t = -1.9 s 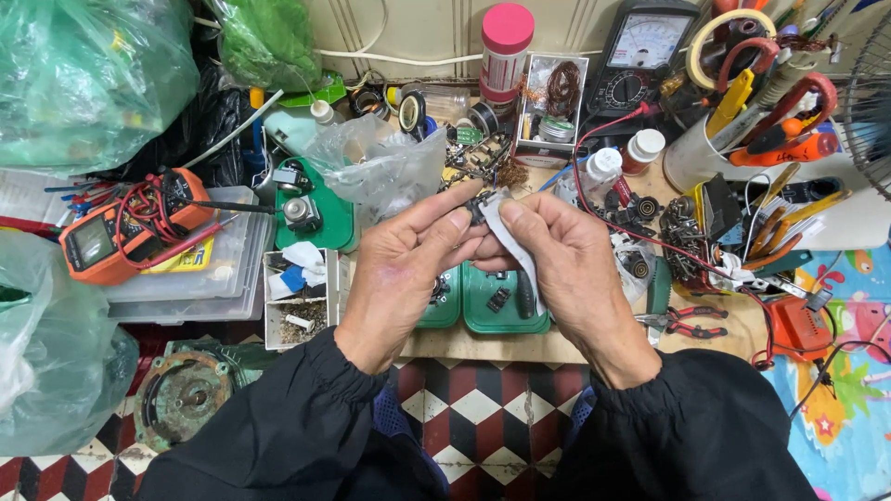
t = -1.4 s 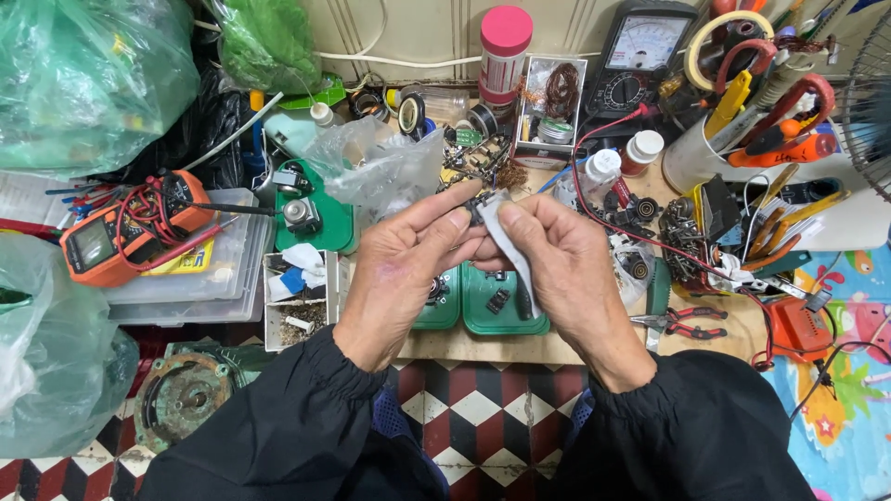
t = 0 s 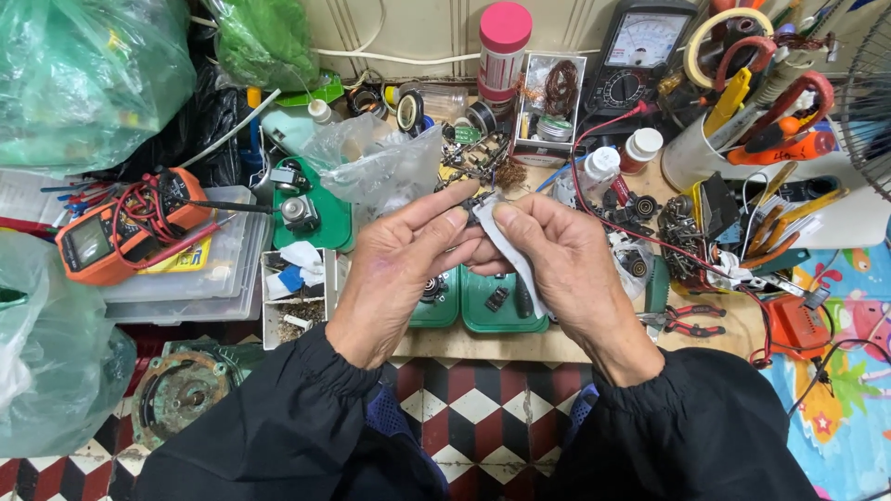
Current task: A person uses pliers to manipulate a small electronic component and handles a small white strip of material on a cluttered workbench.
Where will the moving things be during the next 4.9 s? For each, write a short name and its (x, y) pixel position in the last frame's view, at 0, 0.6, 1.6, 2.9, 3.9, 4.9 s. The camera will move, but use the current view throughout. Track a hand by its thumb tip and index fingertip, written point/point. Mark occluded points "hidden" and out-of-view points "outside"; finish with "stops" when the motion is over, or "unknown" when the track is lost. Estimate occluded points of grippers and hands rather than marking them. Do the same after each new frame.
small black electronic switch component: (475, 206) (430, 198) (479, 236) (653, 332) (608, 335) (550, 328)
white strip of sandpaper: (511, 253) (569, 218) (514, 278) stops
red multimeter probe: hidden hidden (713, 464) (713, 464) (713, 464) outside
black multimeter probe: hidden hidden hidden hidden (681, 417) outside
left hand: (458, 223)/(470, 186) (413, 214)/(421, 182) (489, 254)/(489, 212) (646, 342)/(647, 319) (605, 329)/(598, 303) (543, 326)/(536, 308)
right hand: (520, 206)/(502, 217) (573, 186)/(560, 199) (824, 402)/(825, 382) (668, 347)/(666, 327) (793, 500)/(799, 480) outside

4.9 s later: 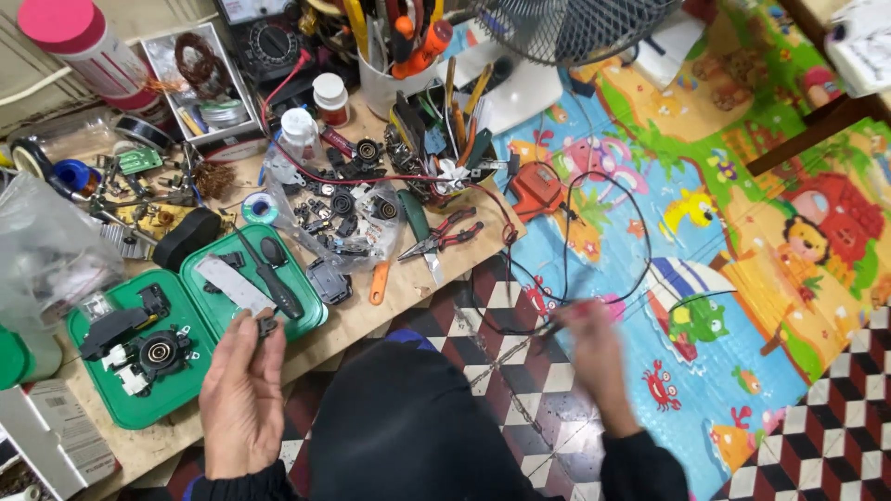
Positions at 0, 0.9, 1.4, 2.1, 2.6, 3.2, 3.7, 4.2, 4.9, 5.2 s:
small black electronic switch component: (265, 326) (105, 423) (98, 403) (108, 389) (110, 392) (121, 387) (130, 386) (154, 378) (194, 361) (206, 355)
red multimeter probe: (585, 308) (215, 381) (244, 386) (226, 397) (228, 393) (208, 412) (206, 411) (218, 401) (197, 365) (212, 369)
black multimeter probe: (553, 327) (175, 369) (209, 376) (195, 383) (201, 380) (192, 394) (205, 408) (226, 409) (248, 409) (260, 408)
left hand: (243, 331)/(247, 314) (79, 453)/(110, 410) (78, 428)/(108, 388) (85, 418)/(119, 394) (89, 416)/(113, 393) (94, 411)/(125, 361) (147, 393)/(123, 359) (171, 382)/(150, 353) (210, 369)/(181, 338) (223, 366)/(197, 334)
right hand: (567, 317)/(565, 310) (210, 396)/(207, 378) (240, 398)/(237, 381) (219, 407)/(221, 385) (225, 401)/(226, 381) (213, 417)/(208, 413) (217, 413)/(212, 415) (225, 403)/(223, 396) (219, 351)/(213, 333) (229, 351)/(223, 338)

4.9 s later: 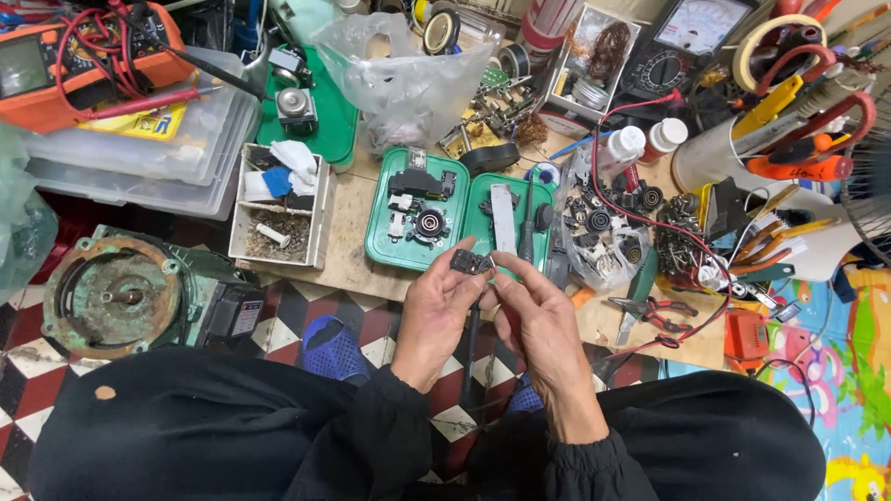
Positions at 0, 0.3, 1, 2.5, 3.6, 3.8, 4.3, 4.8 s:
small black electronic switch component: (471, 263) (472, 264) (481, 266) (431, 255) (493, 287) hidden hidden hidden
white strip of sandpaper: (503, 220) (503, 220) (503, 220) (509, 215) (507, 287) (500, 290) (496, 298) (504, 310)
red multimeter probe: (507, 283) (510, 294) (518, 319) (585, 233) stops
left hand: (481, 281)/(472, 238) (480, 284)/(475, 242) (489, 290)/(483, 242) (438, 253)/(423, 236) (498, 271)/(497, 256) (491, 271)/(489, 261) (487, 267)/(489, 265) (500, 275)/(498, 274)
right hand: (506, 278)/(498, 256) (503, 281)/(494, 262) (514, 283)/(502, 264) (506, 232)/(523, 218) (516, 288)/(515, 268) (511, 288)/(515, 269) (502, 279)/(503, 278) (513, 275)/(511, 280)

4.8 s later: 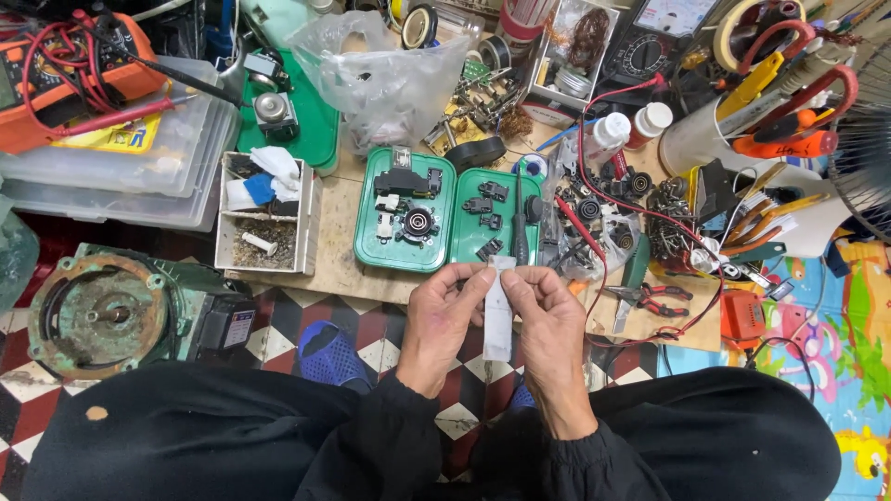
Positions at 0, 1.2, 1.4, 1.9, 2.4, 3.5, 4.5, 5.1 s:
small black electronic switch component: hidden hidden hidden (502, 281) (495, 279) (494, 265) (506, 281) (502, 281)
white strip of sandpaper: (498, 308) (530, 242) (548, 261) (552, 267) (566, 273) (554, 277) (563, 268) (560, 270)
left hand: (493, 272)/(491, 271) (479, 268)/(484, 266) (495, 273)/(493, 276) (495, 275)/(493, 280) (481, 272)/(496, 256) (489, 282)/(481, 247) (496, 288)/(496, 256) (498, 290)/(496, 258)
right hand: (507, 271)/(505, 276) (528, 279)/(500, 290) (518, 266)/(521, 276) (519, 266)/(521, 276) (525, 266)/(522, 275) (509, 266)/(508, 279) (517, 269)/(525, 265) (516, 275)/(520, 269)

